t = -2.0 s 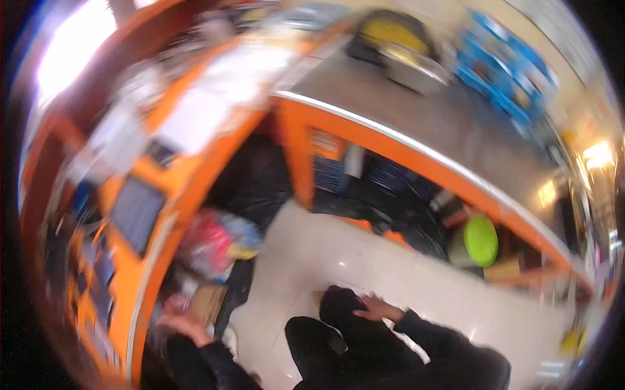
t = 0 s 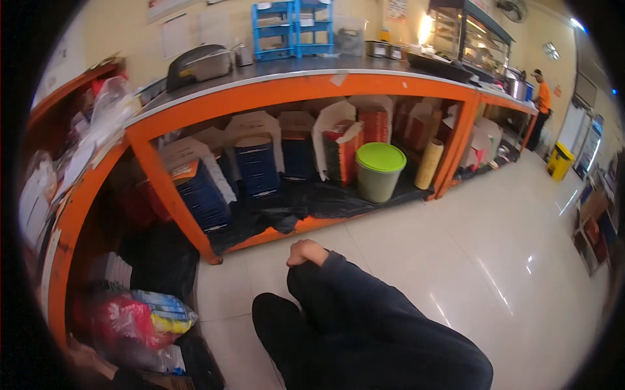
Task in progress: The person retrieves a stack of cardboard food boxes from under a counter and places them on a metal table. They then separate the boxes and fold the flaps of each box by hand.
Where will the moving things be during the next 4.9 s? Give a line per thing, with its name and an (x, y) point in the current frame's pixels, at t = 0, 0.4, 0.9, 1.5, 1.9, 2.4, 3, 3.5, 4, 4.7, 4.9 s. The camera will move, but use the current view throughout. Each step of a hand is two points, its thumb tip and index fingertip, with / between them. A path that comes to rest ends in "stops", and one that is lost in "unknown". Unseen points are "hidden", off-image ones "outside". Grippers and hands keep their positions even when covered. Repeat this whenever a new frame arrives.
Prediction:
right hand: (290, 264)/(297, 257) (275, 271)/(281, 261) (272, 264)/(277, 265) (254, 280)/(257, 286) (212, 337)/(218, 343) (198, 375)/(184, 369) outside unknown

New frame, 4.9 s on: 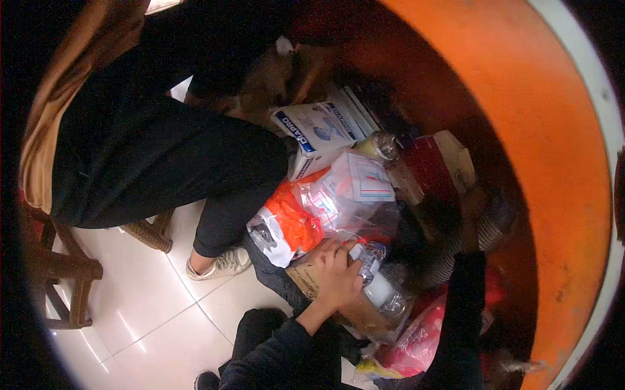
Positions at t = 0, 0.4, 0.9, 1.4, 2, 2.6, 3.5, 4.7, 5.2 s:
stack of flat red and cream cardboard food boxes: (435, 171) (437, 200) (436, 210) (412, 209) (399, 300) outside hidden hidden hidden
left hand: (359, 276)/(356, 266) (359, 276)/(357, 265) (360, 275)/(357, 264) (403, 214)/(411, 191) (395, 340)/(396, 349) outside unknown
right hand: (466, 187)/(473, 176) (477, 240)/(486, 231) (451, 264)/(460, 256) (448, 281)/(457, 275) (436, 346)/(445, 345) unknown

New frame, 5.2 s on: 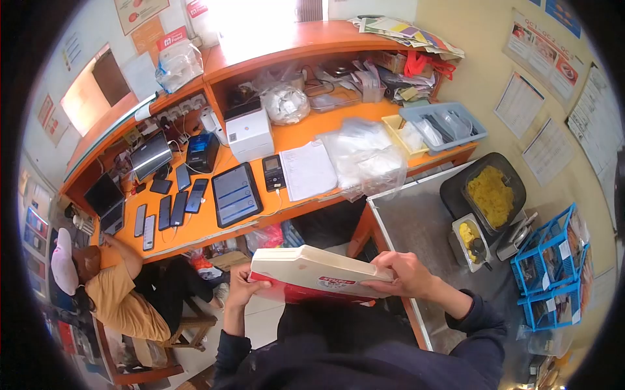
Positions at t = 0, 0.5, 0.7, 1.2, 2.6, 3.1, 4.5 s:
stack of flat red and cream cardboard food boxes: (320, 278) (318, 281) (322, 287) (334, 307) (405, 322) (404, 330) (351, 363)
left hand: (271, 285)/(268, 272) (282, 279)/(281, 267) (292, 284)/(292, 273) (362, 316)/(352, 303) (414, 323)/(398, 320) (414, 344)/(397, 331) (350, 384)/(344, 377)
right hand: (367, 283)/(377, 272) (365, 298)/(370, 290) (368, 310)/(372, 305) (371, 330)/(365, 325) (426, 345)/(421, 337) (414, 349)/(408, 349) (370, 371)/(365, 375)

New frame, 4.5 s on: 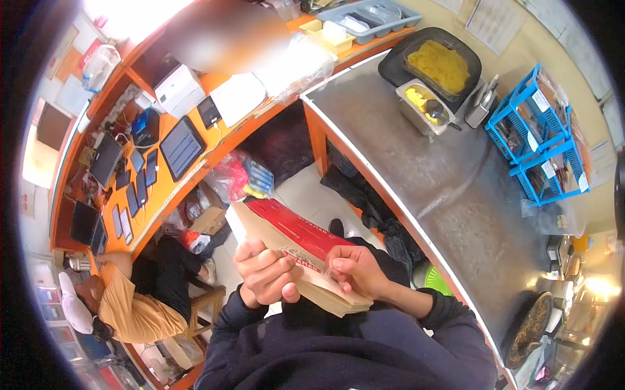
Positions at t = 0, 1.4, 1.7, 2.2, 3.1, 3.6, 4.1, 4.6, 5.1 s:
stack of flat red and cream cardboard food boxes: (298, 252) (544, 358) (561, 320) (573, 296) (520, 257) (454, 240) (493, 259) (493, 262) (498, 266)
single flat red cardboard food box with white inside: hidden hidden hidden hidden (548, 285) (538, 299) (538, 310) (545, 315) (545, 323)
left hand: (296, 277)/(293, 271) (565, 348)/(553, 337) (574, 307)/(568, 292) (579, 284)/(570, 273) (518, 226)/(516, 210) (438, 194)/(434, 182) (496, 282)/(500, 279) (497, 283)/(500, 279) (506, 283)/(507, 278)
right hand: (332, 261)/(330, 270) (557, 357)/(552, 334) (561, 318)/(559, 297) (568, 293)/(560, 270) (565, 297)/(563, 286) (557, 312)/(557, 310) (554, 325)/(553, 326) (560, 331)/(559, 331) (557, 340)/(555, 341)

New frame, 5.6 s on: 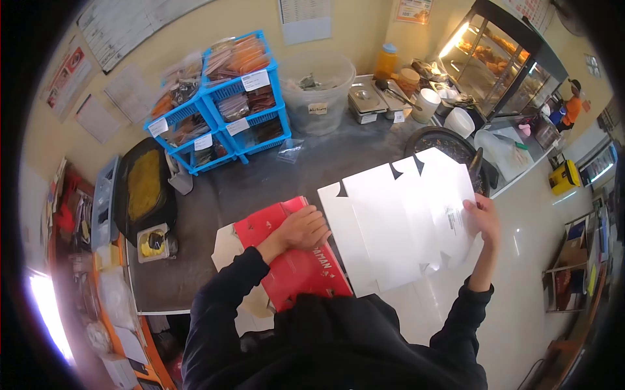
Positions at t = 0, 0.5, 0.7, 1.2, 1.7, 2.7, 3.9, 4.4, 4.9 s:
stack of flat red and cream cardboard food boxes: (283, 255) (275, 263) (266, 272) (268, 270) (256, 264) (217, 276) stops
single flat red cardboard food box with white inside: (400, 222) (382, 218) (372, 215) (372, 214) (396, 189) (302, 162) (263, 216) stops
small strip of clear tape: hidden hidden hidden hidden hidden hidden (269, 271) (266, 273) (173, 305)
left hand: (327, 231)/(318, 232) (315, 250)/(312, 248) (311, 272)/(309, 265) (305, 283)/(305, 274) (302, 259)/(301, 256) (247, 196)/(250, 189) (275, 279)/(270, 277) (264, 281)/(264, 279) (172, 311)/(175, 306)
right hand: (465, 202)/(463, 203) (443, 194)/(442, 192) (437, 183)/(434, 180) (434, 176)/(430, 169) (456, 162)/(453, 155) (398, 140)/(413, 124) (274, 255)/(268, 256) (275, 261)/(271, 261) (309, 232)/(303, 222)

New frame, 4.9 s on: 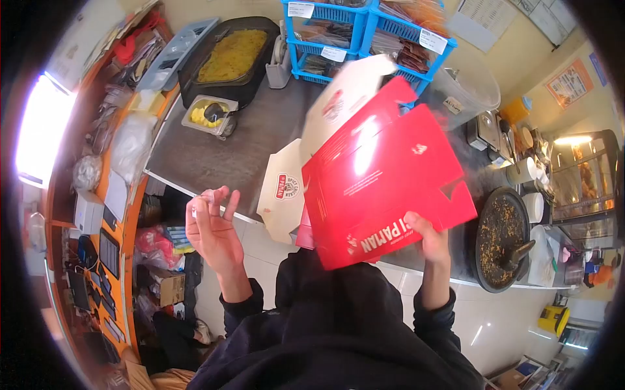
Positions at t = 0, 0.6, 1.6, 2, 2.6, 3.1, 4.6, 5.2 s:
single flat red cardboard food box with white inside: (376, 171) (324, 192) stops
small strip of clear tape: (207, 198) (279, 208) (340, 201) (343, 198) (329, 199) (317, 201) (241, 216) (318, 223)
left hand: (201, 204)/(210, 200) (273, 201)/(280, 200) (330, 206)/(337, 197) (328, 222)/(335, 203) (318, 188)/(320, 182) (309, 199)/(306, 192) (224, 225)/(230, 221) (302, 221)/(307, 208)
right hand: (407, 214)/(405, 200) (422, 184)/(417, 179) (339, 202)/(343, 193) (341, 189)/(342, 184) (321, 200)/(318, 192) (325, 209)/(318, 196) (274, 220)/(274, 182) (318, 228)/(321, 204)

